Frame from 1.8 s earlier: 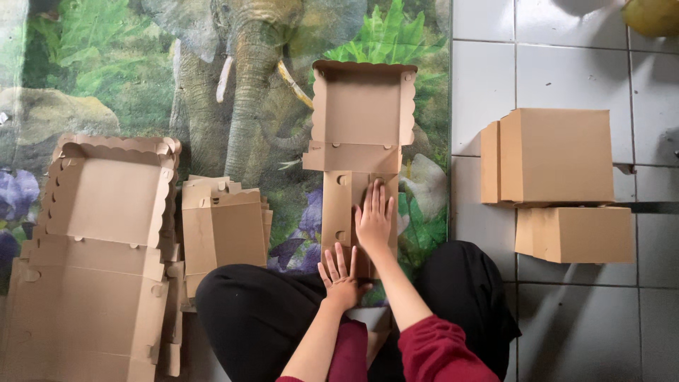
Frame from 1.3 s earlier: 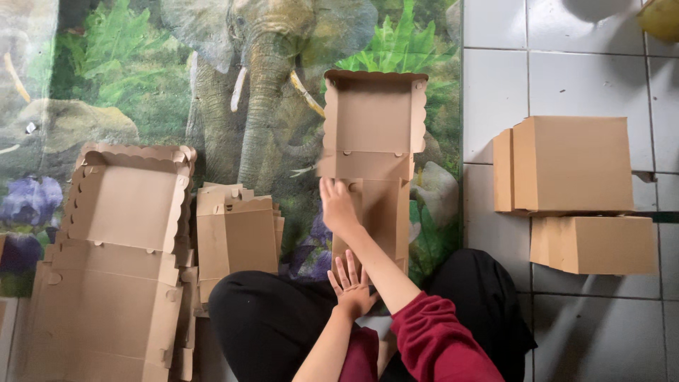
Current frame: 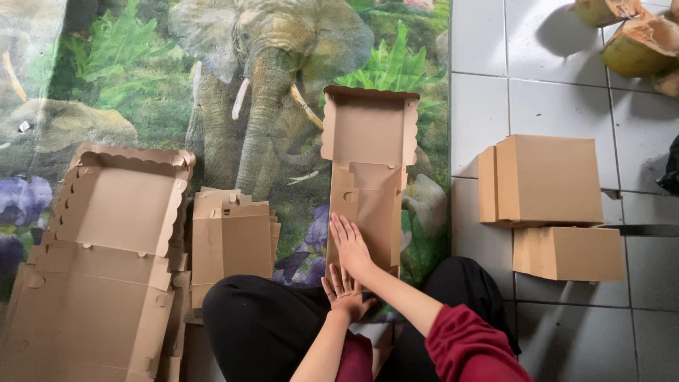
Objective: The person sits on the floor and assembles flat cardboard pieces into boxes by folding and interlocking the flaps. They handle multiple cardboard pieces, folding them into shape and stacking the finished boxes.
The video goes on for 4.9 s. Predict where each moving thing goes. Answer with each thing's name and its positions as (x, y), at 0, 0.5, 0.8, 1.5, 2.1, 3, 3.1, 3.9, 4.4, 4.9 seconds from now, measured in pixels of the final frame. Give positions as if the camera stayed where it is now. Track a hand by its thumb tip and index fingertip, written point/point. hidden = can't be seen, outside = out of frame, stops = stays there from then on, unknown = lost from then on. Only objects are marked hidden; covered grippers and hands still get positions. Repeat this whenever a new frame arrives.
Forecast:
left hand: (378, 300)/(354, 268) (377, 301)/(357, 263) (375, 299)/(355, 270) (339, 300)/(347, 284) (342, 283)/(336, 263) (327, 256)/(323, 255) (321, 258)/(320, 258) (338, 266)/(335, 265) (350, 272)/(345, 264) (348, 271)/(342, 264)
right hand: (337, 249)/(331, 221) (335, 210)/(328, 188) (336, 232)/(329, 209) (350, 278)/(335, 254) (369, 282)/(375, 254) (338, 299)/(340, 281) (341, 299)/(344, 292) (341, 266)/(348, 271) (349, 265)/(352, 264) (346, 269)/(348, 269)

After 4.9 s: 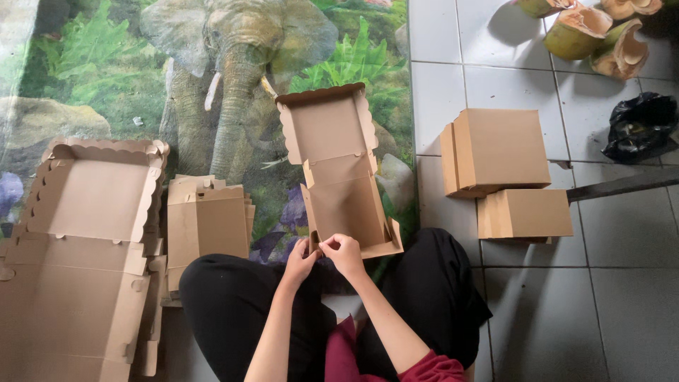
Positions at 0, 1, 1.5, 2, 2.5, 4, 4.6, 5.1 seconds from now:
scalloped brown cardboard box: (341, 181) (341, 181) (342, 183) (342, 182) (341, 182) (325, 195) (327, 193) (326, 189)
left hand: (324, 248)/(319, 243) (322, 248)/(319, 245) (329, 254)/(324, 255) (329, 251)/(327, 253) (321, 245)/(319, 249) (347, 287)/(350, 282) (342, 289)/(346, 291) (340, 262)/(336, 256)
right hand: (320, 244)/(323, 246) (324, 246)/(321, 242) (329, 248)/(324, 241) (336, 247)/(328, 241) (327, 255)/(331, 253) (351, 264)/(356, 266) (369, 240)/(371, 250) (353, 246)/(361, 243)

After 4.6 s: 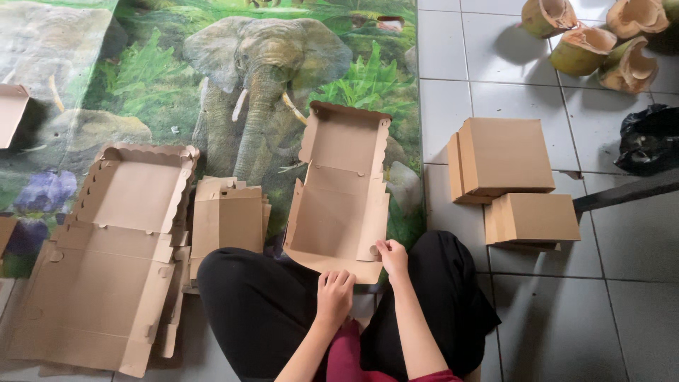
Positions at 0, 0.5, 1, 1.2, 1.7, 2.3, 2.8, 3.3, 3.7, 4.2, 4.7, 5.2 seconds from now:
scalloped brown cardboard box: (337, 193) (337, 191) (338, 193) (338, 193) (336, 195) (336, 196) (336, 194) (337, 195) (337, 196) (342, 205) (353, 219) (351, 208)
left hand: (348, 281)/(351, 284) (348, 258)/(344, 253) (353, 259)/(350, 258) (353, 259)/(350, 254) (344, 254)/(353, 252) (349, 255)/(348, 249) (346, 250)/(342, 246) (344, 246)/(341, 238) (293, 228)/(285, 221) (302, 230)/(296, 222) (324, 241)/(319, 231) (316, 228)/(315, 218)
right hand: (378, 241)/(379, 251) (362, 245)/(369, 244) (352, 255)/(363, 251) (353, 253)/(364, 249) (353, 253)/(364, 249) (347, 251)/(364, 248) (359, 250)/(371, 244) (358, 257)/(362, 263) (361, 260)/(366, 268) (370, 269)/(373, 275) (382, 289)/(385, 294) (382, 266)/(387, 277)

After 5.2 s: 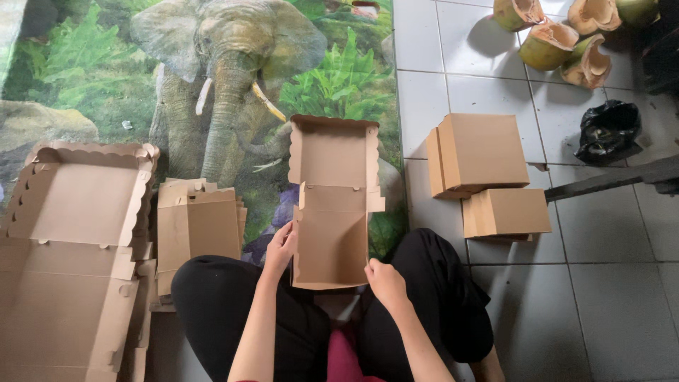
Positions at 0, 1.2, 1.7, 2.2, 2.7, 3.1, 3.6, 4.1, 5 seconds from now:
left hand: (297, 233)/(296, 221) (302, 230)/(302, 224) (292, 224)/(295, 226) (299, 220)/(291, 222) (301, 218)/(296, 221) (308, 217)/(303, 220) (307, 220)/(302, 225) (296, 222)/(293, 220) (300, 224)/(298, 224)
right hand: (368, 269)/(373, 279) (304, 189)/(306, 182) (304, 208)/(306, 206) (301, 222)/(305, 223) (307, 214)/(306, 216) (308, 213)/(307, 210) (307, 215)/(307, 214) (303, 219)/(302, 216) (301, 218)/(302, 216)

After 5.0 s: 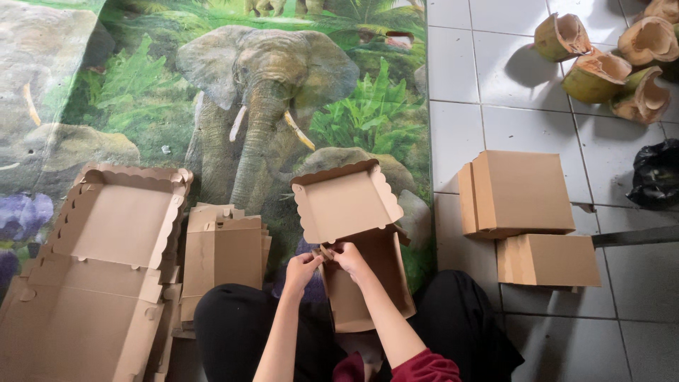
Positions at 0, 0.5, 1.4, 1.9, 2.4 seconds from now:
left hand: (323, 257)/(321, 256) (320, 259)/(316, 259) (319, 262)/(318, 258) (328, 285)/(325, 273) (326, 294)/(321, 273)
right hand: (324, 251)/(325, 248) (319, 255)/(321, 253) (320, 255)/(322, 253) (319, 255)/(320, 263) (334, 256)/(335, 254)

